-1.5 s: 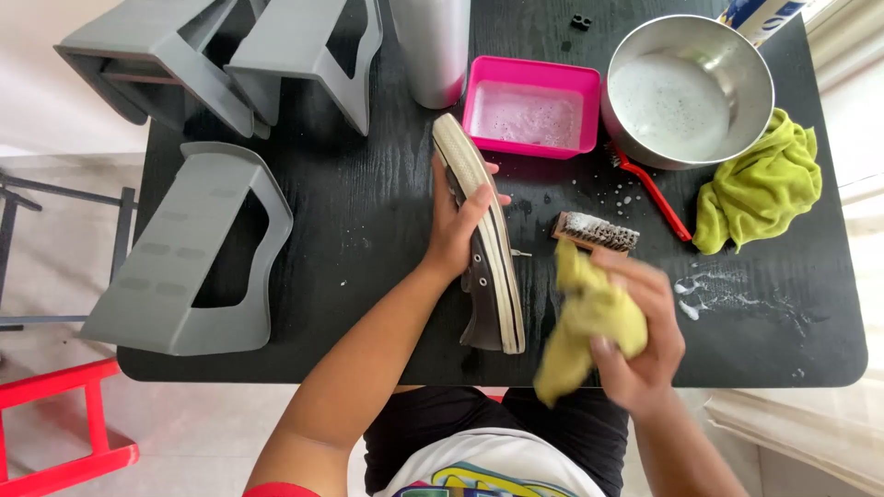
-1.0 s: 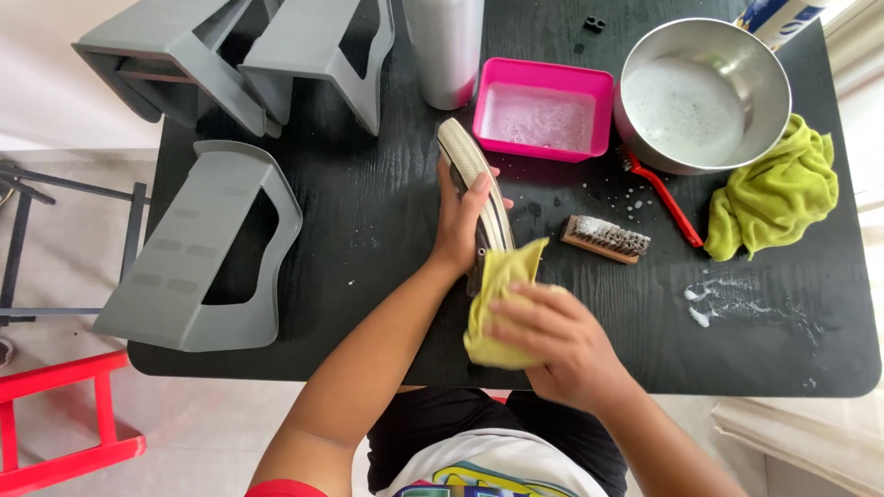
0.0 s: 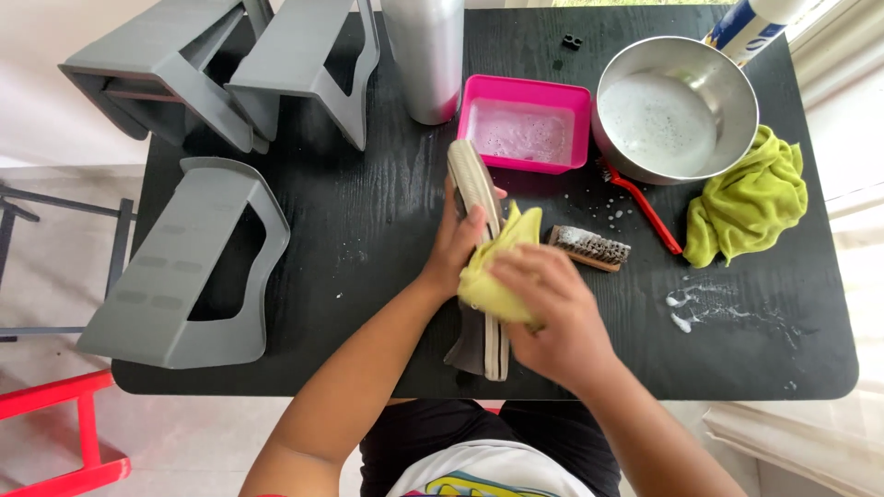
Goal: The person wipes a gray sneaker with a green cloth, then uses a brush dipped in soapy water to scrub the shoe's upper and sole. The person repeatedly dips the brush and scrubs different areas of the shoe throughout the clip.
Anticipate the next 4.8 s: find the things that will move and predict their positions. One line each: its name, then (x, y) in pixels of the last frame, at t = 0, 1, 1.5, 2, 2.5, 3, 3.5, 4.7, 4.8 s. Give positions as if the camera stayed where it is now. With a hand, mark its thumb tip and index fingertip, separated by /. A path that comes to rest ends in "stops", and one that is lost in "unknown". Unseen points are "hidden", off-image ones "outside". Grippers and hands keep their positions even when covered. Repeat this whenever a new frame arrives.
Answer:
gray sneaker with white sole: (478, 248) (483, 255) (486, 256) (483, 254) (477, 256) (479, 257) (476, 258) (381, 226) (383, 226)
olive-yellow cloth: (497, 269) (767, 174) (746, 217) stops
lime green cloth: (749, 202) (749, 202) (796, 214) (769, 285) (739, 304) (684, 331) (662, 333) (565, 249) (558, 236)
left hand: (476, 209)/(468, 162) (471, 197)/(480, 176) (472, 195)/(487, 185) (468, 193)/(489, 186) (464, 200)/(493, 191) (463, 202)/(498, 193) (461, 195)/(496, 196) (296, 182)/(364, 101) (301, 180)/(367, 103)
right hand: (499, 302)/(491, 271) (846, 205)/(850, 185) (801, 228)/(867, 201) (757, 302)/(784, 263) (700, 336)/(743, 286) (654, 367)/(688, 315) (631, 367)/(661, 309) (560, 284)/(561, 230) (548, 269)/(552, 214)

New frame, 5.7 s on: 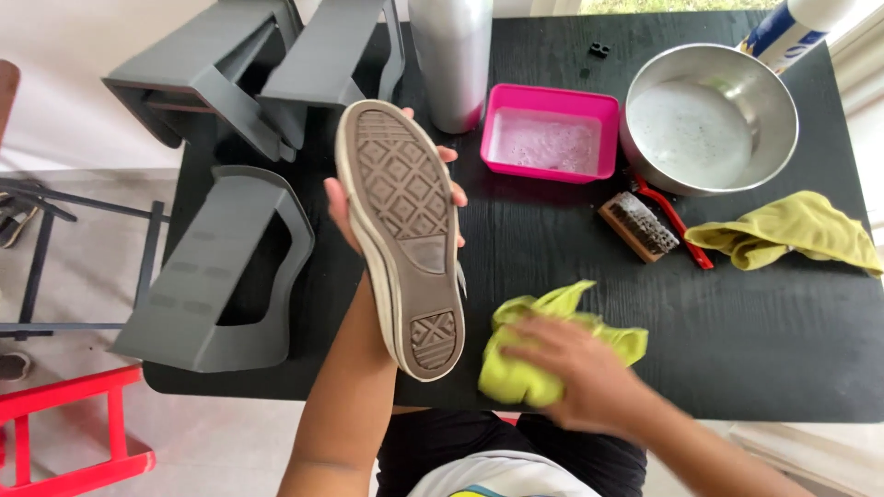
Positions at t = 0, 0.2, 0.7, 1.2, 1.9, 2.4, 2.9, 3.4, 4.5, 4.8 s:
gray sneaker with white sole: (406, 237) (440, 251) (436, 242) (474, 257) (477, 250) (477, 252) (500, 262) (587, 260) (617, 215) (652, 254)
lime green cloth: (546, 345) (570, 262) (521, 346) (813, 323) stops
left hand: (328, 180)/(404, 116) (372, 179)/(449, 127) (383, 181)/(444, 135) (439, 195)/(499, 171) (425, 178)/(403, 162) (438, 179)/(397, 165) (460, 178)/(415, 178) (508, 262)/(476, 162) (559, 289)/(541, 234) (573, 313)/(558, 227)
right hand: (544, 399)/(499, 351) (547, 294)/(533, 245) (516, 406)/(465, 364) (805, 354)/(839, 308) (529, 297)/(513, 224) (556, 335)/(515, 231) (539, 343)/(554, 244) (622, 318)/(640, 227) (568, 266)/(576, 200) (579, 309)/(649, 188)

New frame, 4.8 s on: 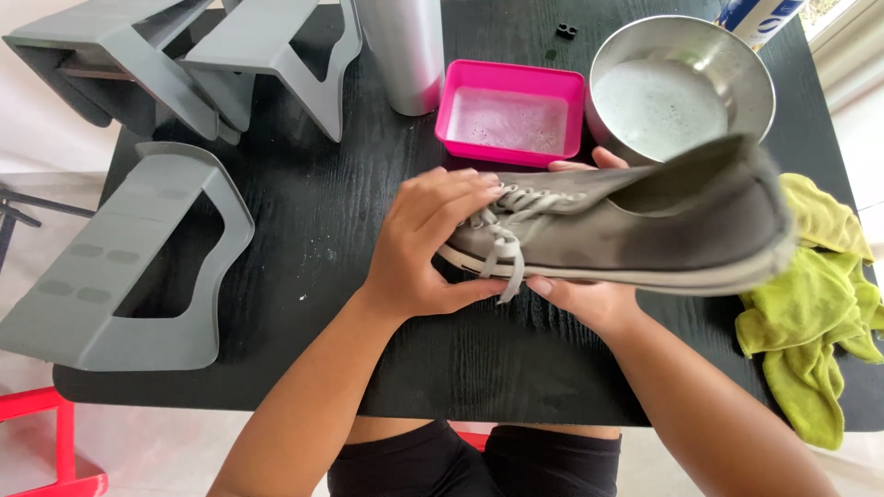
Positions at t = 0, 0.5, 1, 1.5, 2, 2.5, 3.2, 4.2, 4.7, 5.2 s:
gray sneaker with white sole: (608, 224) (524, 236) (493, 227) (496, 230) (489, 229) (493, 221) (509, 215) (505, 241) (510, 241) (466, 224)
left hand: (520, 297)/(501, 195) (437, 300)/(510, 161) (452, 256)/(511, 159) (468, 259)/(505, 155) (469, 262)/(509, 157) (492, 302)/(493, 157) (492, 312)/(484, 149) (501, 316)/(510, 177) (506, 289)/(509, 177) (464, 244)/(493, 166)
right hand: (526, 291)/(605, 150) (512, 283)/(555, 249) (508, 250)/(514, 244) (509, 242)/(521, 219) (504, 239)/(500, 234) (501, 236)/(534, 193) (546, 253)/(558, 175) (586, 245)/(520, 184) (538, 252)/(535, 184) (493, 282)/(540, 151)

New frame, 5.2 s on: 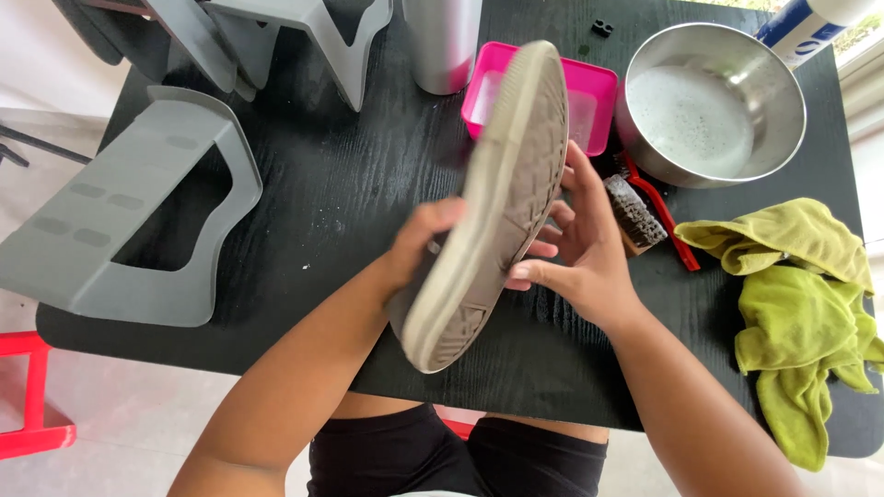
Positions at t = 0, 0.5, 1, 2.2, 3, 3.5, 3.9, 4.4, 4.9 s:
gray sneaker with white sole: (490, 210) (490, 217) (466, 213) (533, 252) (499, 233) (482, 209) (452, 210) (449, 212) (468, 195)
wooden scrub brush: (635, 215) (635, 215) (635, 215) (635, 215) (635, 215) (629, 209) (726, 108) outside (791, 21)
left hand: (494, 229)/(524, 154) (443, 194)/(524, 190) (459, 195)/(471, 128) (433, 260)/(504, 129) (513, 252)/(538, 228) (519, 324)/(539, 189) (466, 328)/(487, 201) (463, 222)/(466, 213) (489, 223)/(498, 194)
right hand: (508, 273)/(573, 146) (524, 275)/(589, 152) (514, 253)/(513, 189) (534, 299)/(567, 238) (633, 275)/(653, 268) (621, 255)/(656, 244) (779, 138)/(818, 110) outside (771, 43)/outside

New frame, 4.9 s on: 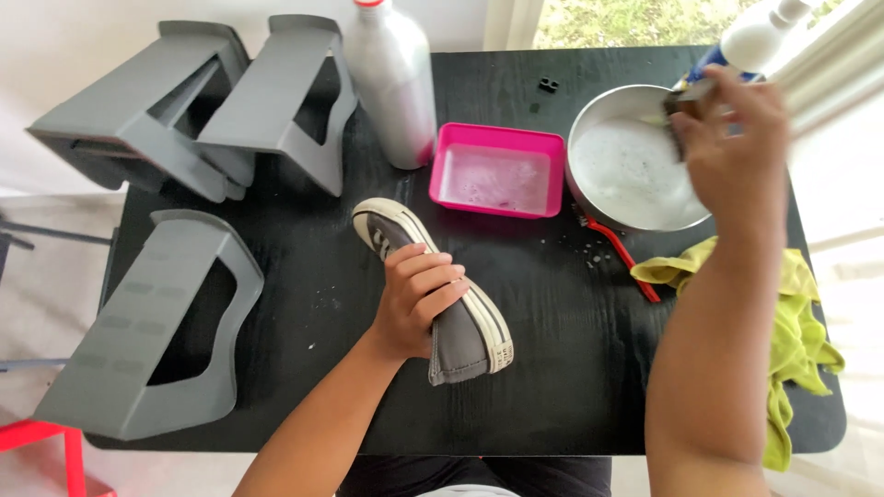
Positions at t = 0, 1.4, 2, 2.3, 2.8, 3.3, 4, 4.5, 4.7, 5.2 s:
wooden scrub brush: (688, 110) (642, 151) (655, 139) (649, 143) (648, 143) (640, 152) (658, 136) (647, 147) (650, 147) (659, 135)
left hand: (460, 311)/(464, 287) (477, 330)/(476, 280) (484, 321)/(480, 281) (490, 329)/(481, 281) (491, 332)/(483, 282) (489, 332)/(483, 284) (482, 336)/(480, 284) (479, 324)/(481, 285) stops
right hand: (682, 116)/(704, 69) (620, 158)/(639, 132) (655, 114)/(667, 94) (634, 151)/(652, 119) (634, 156)/(655, 117) (629, 162)/(648, 128) (667, 117)/(673, 94) (639, 166)/(652, 137) (644, 166)/(652, 137) (650, 154)/(660, 125)

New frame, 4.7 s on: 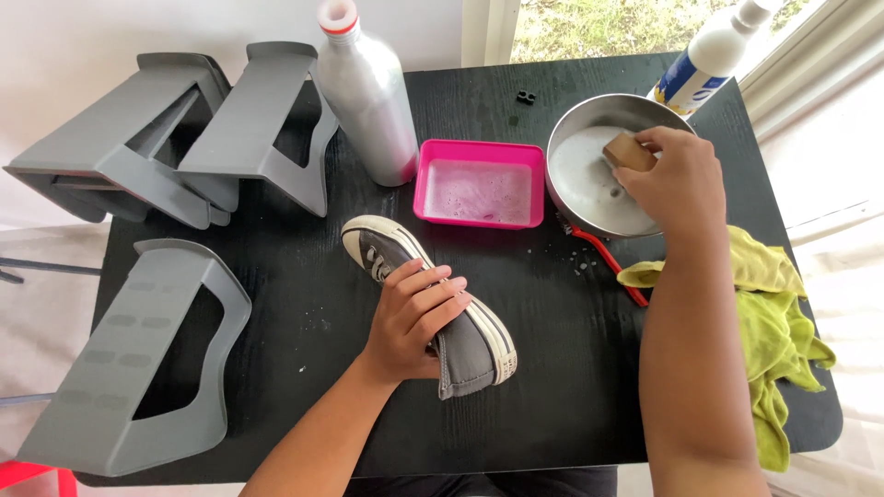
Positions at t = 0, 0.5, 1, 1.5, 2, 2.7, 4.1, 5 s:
wooden scrub brush: (627, 153) (634, 141) (636, 144) (626, 147) (617, 163) (632, 148) (637, 128) (515, 146)
right hand: (623, 172)/(629, 143) (627, 160)/(635, 132) (643, 126)/(633, 123) (616, 165)/(627, 137) (609, 169)/(625, 144) (629, 149)/(644, 116) (634, 147)/(635, 107) (528, 165)/(500, 150)

